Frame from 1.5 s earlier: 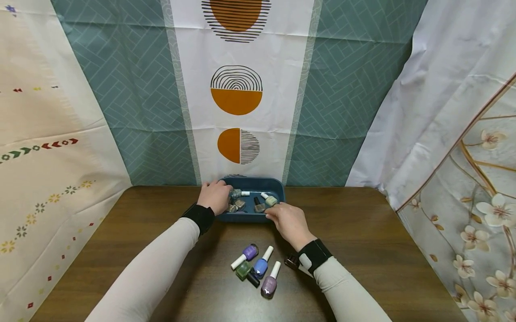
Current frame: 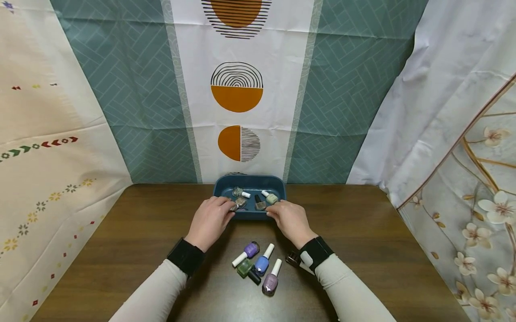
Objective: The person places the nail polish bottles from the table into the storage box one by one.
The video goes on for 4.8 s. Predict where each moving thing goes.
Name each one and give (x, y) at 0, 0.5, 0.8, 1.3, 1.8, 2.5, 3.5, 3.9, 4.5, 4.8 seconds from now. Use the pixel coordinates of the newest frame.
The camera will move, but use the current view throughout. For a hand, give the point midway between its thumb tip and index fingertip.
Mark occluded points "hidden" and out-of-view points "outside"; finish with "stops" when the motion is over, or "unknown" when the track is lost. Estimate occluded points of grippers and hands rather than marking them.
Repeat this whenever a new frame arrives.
right hand: (264, 214) (264, 214) (264, 213) (264, 213) (264, 213) (274, 219) (286, 245) (289, 253) (292, 261) (293, 261)

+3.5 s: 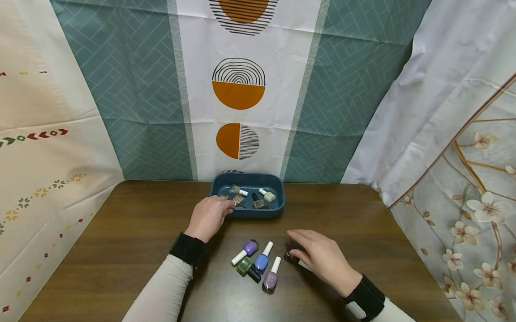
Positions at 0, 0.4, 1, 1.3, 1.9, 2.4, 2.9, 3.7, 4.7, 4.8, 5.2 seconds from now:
dark brown nail polish bottle with white cap: (295, 259) (295, 259) (295, 259) (295, 259) (296, 258) (295, 258) (295, 257) (294, 256) (292, 228) (293, 223) (287, 210)
right hand: (287, 243) (289, 251) (292, 259) (293, 259) (292, 257) (289, 257) (291, 259) (292, 258) (290, 231) (290, 226) (285, 213)

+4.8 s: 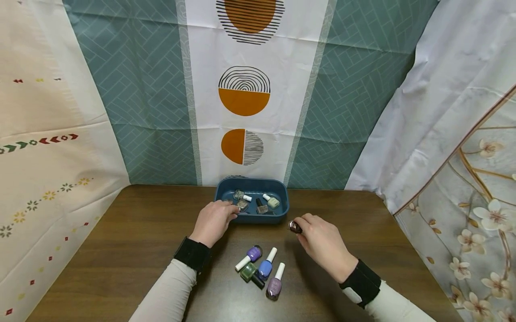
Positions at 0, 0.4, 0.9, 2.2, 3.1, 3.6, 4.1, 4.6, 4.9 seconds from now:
dark brown nail polish bottle with white cap: (298, 228) (291, 215) (282, 206) (266, 195) (266, 200) stops
right hand: (295, 232) (289, 218) (281, 208) (265, 199) (267, 205) stops

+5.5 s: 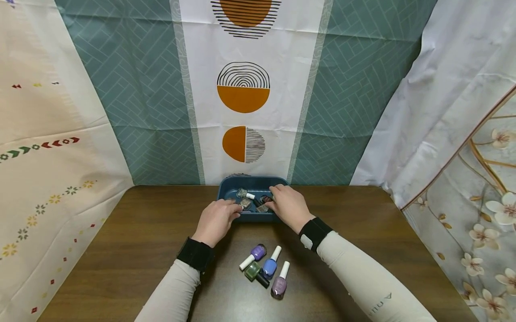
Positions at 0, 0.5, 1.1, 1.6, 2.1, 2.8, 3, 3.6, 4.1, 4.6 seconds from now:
right hand: (265, 198) (270, 205) (273, 222) (272, 236) (272, 254) (273, 279) (273, 283) (275, 288) stops

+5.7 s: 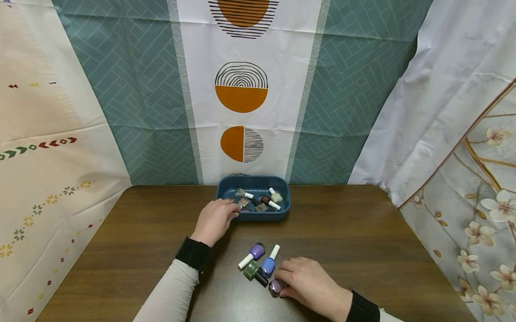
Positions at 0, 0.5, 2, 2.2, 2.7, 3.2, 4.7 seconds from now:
mauve nail polish bottle with white cap: (277, 286) (278, 283) (270, 233) (271, 225) (268, 208) (266, 197) (267, 200)
right hand: (275, 289) (276, 285) (267, 236) (268, 229) (266, 211) (264, 200) (265, 203)

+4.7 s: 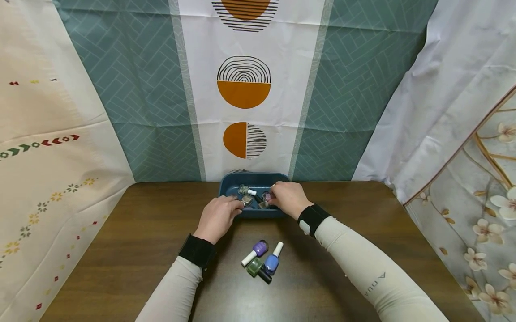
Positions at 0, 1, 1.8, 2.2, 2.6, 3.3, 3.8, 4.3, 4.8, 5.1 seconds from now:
right hand: (268, 201) (269, 204) (268, 205) (268, 204) (266, 200) (266, 204) (263, 219) (262, 236) (264, 254) (264, 259)

